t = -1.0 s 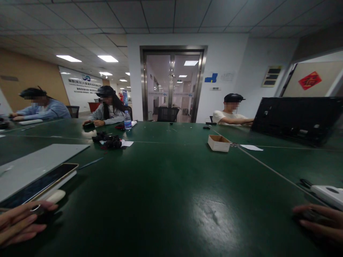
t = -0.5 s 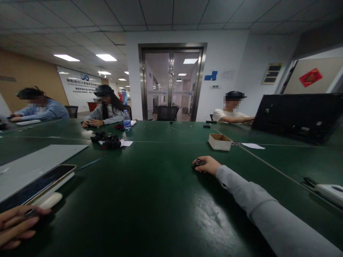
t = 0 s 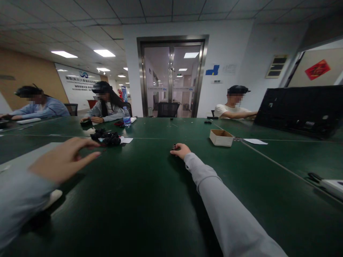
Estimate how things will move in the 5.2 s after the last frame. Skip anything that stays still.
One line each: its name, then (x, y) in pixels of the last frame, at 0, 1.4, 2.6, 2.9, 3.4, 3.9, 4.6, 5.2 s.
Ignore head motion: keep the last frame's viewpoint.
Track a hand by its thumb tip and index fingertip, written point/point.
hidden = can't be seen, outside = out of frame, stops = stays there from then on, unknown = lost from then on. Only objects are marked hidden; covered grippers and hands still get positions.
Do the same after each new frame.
left hand: (111, 153)/(109, 146) (168, 145)/(168, 148) (169, 146)/(168, 148) (169, 145)/(168, 145) (168, 147)/(169, 146) stops

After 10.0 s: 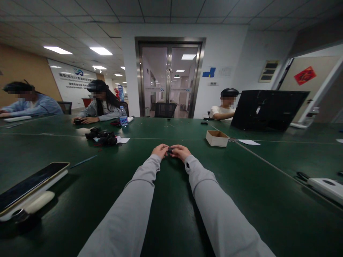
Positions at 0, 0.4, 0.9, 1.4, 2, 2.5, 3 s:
right hand: (172, 151)/(171, 148) (172, 151)/(171, 147) (172, 151)/(171, 148) (172, 152)/(171, 148) (172, 151)/(172, 148) (172, 151)/(171, 147) (165, 154)/(168, 149)

